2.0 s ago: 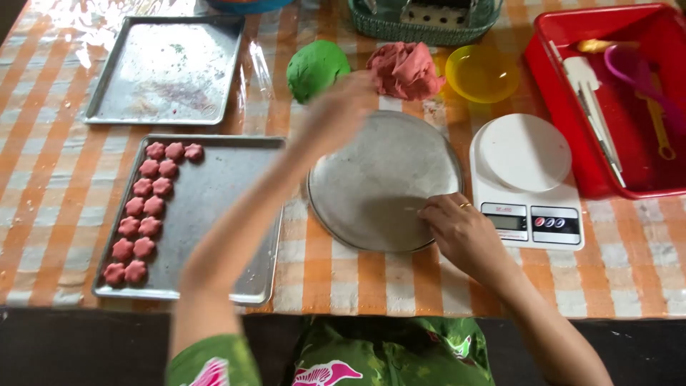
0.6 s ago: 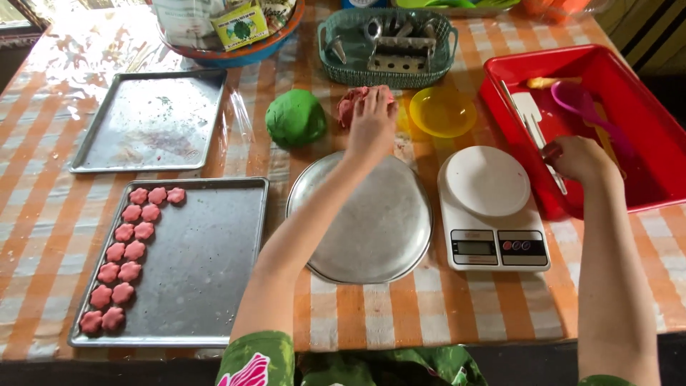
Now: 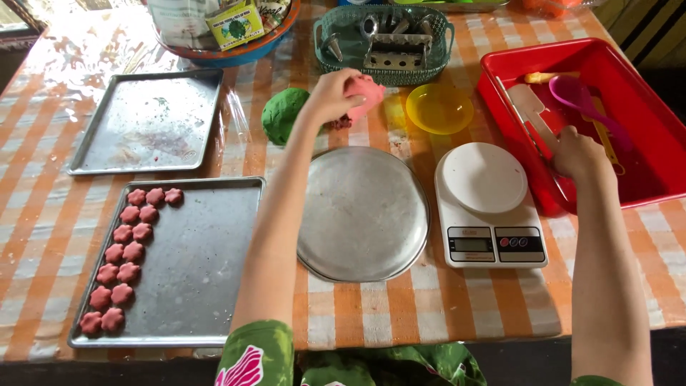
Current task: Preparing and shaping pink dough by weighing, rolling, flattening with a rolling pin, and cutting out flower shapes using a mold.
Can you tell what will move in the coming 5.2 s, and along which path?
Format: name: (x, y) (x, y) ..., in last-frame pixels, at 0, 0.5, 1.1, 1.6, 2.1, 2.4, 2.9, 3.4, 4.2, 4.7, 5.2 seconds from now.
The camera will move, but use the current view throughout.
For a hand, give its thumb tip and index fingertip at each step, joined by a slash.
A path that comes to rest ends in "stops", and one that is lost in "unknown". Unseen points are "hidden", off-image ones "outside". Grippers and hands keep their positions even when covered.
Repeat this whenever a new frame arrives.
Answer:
white spatula: (544, 130) (541, 131) (563, 112) (403, 104) (369, 128) (360, 126) (361, 122) (358, 120) (355, 120) (405, 109) (394, 132)
large pink dough lump: (359, 98) (363, 113) (365, 106) (364, 109) (371, 111) (368, 108) (367, 106) (367, 103) (357, 109) (360, 105) (359, 121)
left hand: (363, 102)/(363, 83) (366, 103)/(363, 95) (368, 135)/(351, 91) (369, 137)/(345, 96) (347, 121)/(340, 105) (347, 122)/(342, 109) (342, 113)/(341, 110) (342, 116)/(342, 114) (334, 117)/(330, 116) (340, 104)/(341, 96) (350, 118)/(348, 112)
right hand: (558, 155)/(566, 149) (564, 155)/(563, 140) (569, 138)/(583, 135) (423, 153)/(421, 142) (387, 154)/(387, 156) (376, 151)/(376, 152) (381, 142)/(377, 141) (374, 138)/(374, 138) (375, 136)/(372, 133) (404, 125)/(401, 123) (403, 142)/(395, 119)

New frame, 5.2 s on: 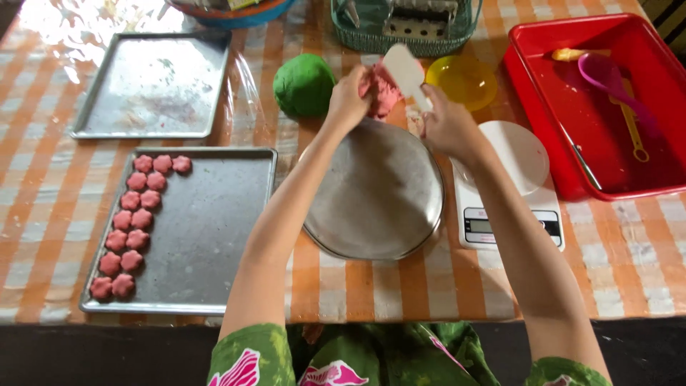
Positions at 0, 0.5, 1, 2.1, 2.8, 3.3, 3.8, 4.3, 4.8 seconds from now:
white spatula: (422, 102) (406, 113) (398, 110) (601, 129) (593, 119) stops
large pink dough lump: (384, 89) (395, 77) (394, 74) (400, 85) stops
pink dough portion: hidden hidden (375, 109) (507, 110) (409, 112) (335, 212) (416, 188) (466, 177) (444, 205)
white digital kitchen scale: (510, 187) (510, 187) (510, 187) (510, 187) (510, 187) (510, 187) (506, 185) (495, 183) (497, 183)
left hand: (371, 87)/(370, 80) (368, 106)/(365, 103) (377, 109)/(362, 108) (526, 118)/(524, 114) (400, 87)/(416, 76) (327, 204)/(337, 188) (420, 178)/(431, 166) (492, 140)/(474, 149) (458, 166)/(473, 166)
right hand: (430, 114)/(421, 89) (416, 119)/(411, 101) (413, 126)/(396, 99) (611, 144)/(603, 118) (546, 240)/(523, 219) (555, 249)/(536, 221) (541, 190)/(553, 165) (545, 176)/(539, 158) (536, 215)/(547, 173)

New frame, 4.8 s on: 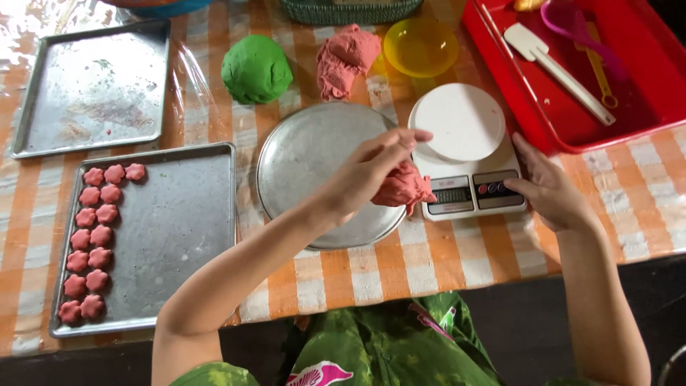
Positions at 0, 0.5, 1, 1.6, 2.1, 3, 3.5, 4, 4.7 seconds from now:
pink dough portion: (403, 186) (356, 203) (327, 286) (457, 145) (469, 119) stops
left hand: (412, 142)/(432, 139) (333, 150)/(377, 131) (338, 275)/(334, 268) (337, 259)/(328, 213) (313, 261)/(309, 231) (304, 276)/(320, 284) (317, 271)/(330, 278) (339, 107)/(313, 104) (342, 87)/(330, 84)
right hand: (507, 180)/(515, 135) (509, 185)/(516, 137) (458, 231)/(462, 183) (443, 146)/(452, 153) (511, 114)/(507, 88) (533, 282)/(512, 287) (412, 130)/(393, 121) (387, 41)/(376, 43) (565, 85)/(576, 73)

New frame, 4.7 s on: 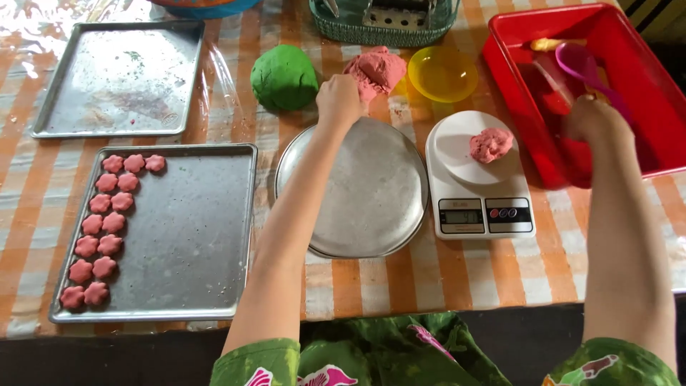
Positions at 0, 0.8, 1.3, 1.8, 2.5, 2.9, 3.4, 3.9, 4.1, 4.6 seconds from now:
white spatula: (571, 102) (383, 112) (371, 117) (544, 74) (616, 212) (615, 224) (614, 216) (595, 120) stops
small pink dough piece: hidden hidden hidden (410, 90) (457, 142) (457, 142) (457, 142) (457, 142) (462, 146) (463, 141)
left hand: (363, 104)/(353, 101) (350, 106)/(348, 103) (351, 105)/(360, 109) (427, 93)/(416, 87) (388, 225)/(398, 204) (317, 285)/(320, 280) (324, 283)/(328, 279) (421, 198)/(440, 173) (440, 148)/(472, 124) (474, 150)/(476, 140)
right hand: (575, 124)/(585, 115) (406, 132)/(385, 104) (399, 130)/(378, 101) (526, 79)/(512, 48) (588, 234)/(599, 215) (580, 242)/(599, 227) (578, 236)/(595, 210) (569, 153)/(579, 135) (532, 167)/(530, 158) (467, 155)/(472, 141)

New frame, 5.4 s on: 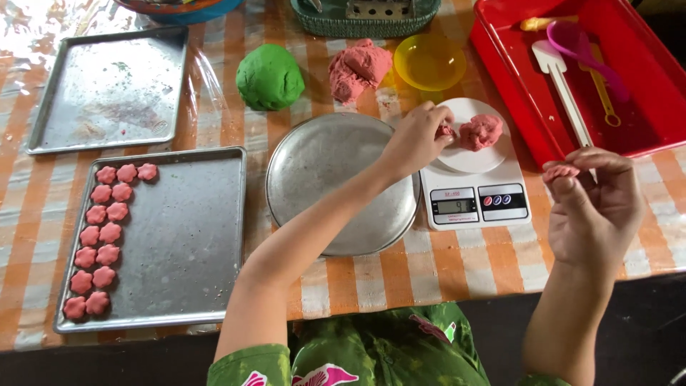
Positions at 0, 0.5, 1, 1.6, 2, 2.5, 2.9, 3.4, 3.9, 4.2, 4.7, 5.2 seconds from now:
pink dough portion: (481, 131) (481, 131) (481, 131) (481, 131) (481, 131) (473, 134) (482, 164) (344, 262) (403, 154) (395, 108) (386, 132) (389, 153)
tiny pink dough scrap: (560, 172) (435, 274) (392, 258) (367, 52) hidden hidden hidden hidden hidden hidden hidden hidden
left hand: (450, 138)/(450, 127) (433, 277)/(460, 277) (394, 262)/(396, 264) (367, 54)/(368, 49) (357, 62)/(354, 68) (354, 76)/(361, 67) (311, 251)/(322, 228) (350, 291)/(362, 209) (374, 144)/(379, 97) (395, 100)/(385, 32) (350, 93)/(377, 105) (332, 111)/(340, 51)
right hand: (560, 176)/(580, 167) (442, 283)/(440, 292) (413, 297)/(406, 293) (411, 297)/(402, 288) (424, 292)/(412, 282) (432, 146)/(447, 132) (465, 164)/(471, 163) (350, 273)/(339, 259) (365, 213)/(381, 83) (361, 128)/outside (388, 96)/(410, 15) (415, 122)/(383, 131)

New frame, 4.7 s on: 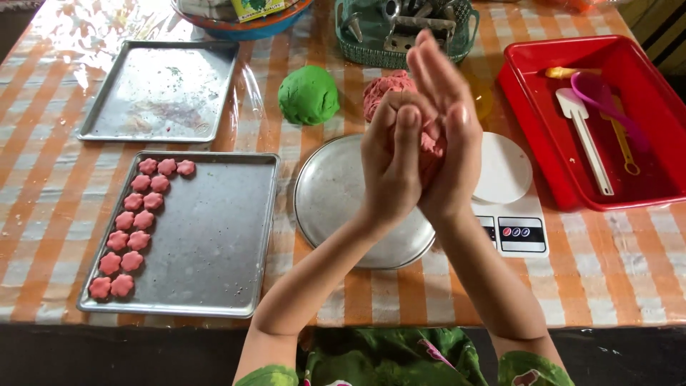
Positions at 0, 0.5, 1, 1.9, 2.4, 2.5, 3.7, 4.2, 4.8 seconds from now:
pink dough portion: (429, 148) (432, 166) (441, 186) (490, 178) (440, 140) (439, 178) (399, 124) (403, 176) (369, 216)
left hand: (406, 110)/(425, 123) (388, 124)/(398, 75) (427, 150)/(437, 194) (499, 173)/(510, 145) (409, 126)/(444, 98) (406, 132)/(434, 68) (369, 87)/(354, 57) (403, 194)/(385, 145) (371, 257)/(336, 212)
right hand: (433, 118)/(466, 51) (467, 138)/(430, 146) (522, 97)/(463, 39) (563, 154)/(574, 40) (461, 111)/(468, 56) (455, 128)/(437, 90) (391, 117)/(394, 66) (392, 127)/(392, 165) (339, 180)/(339, 152)

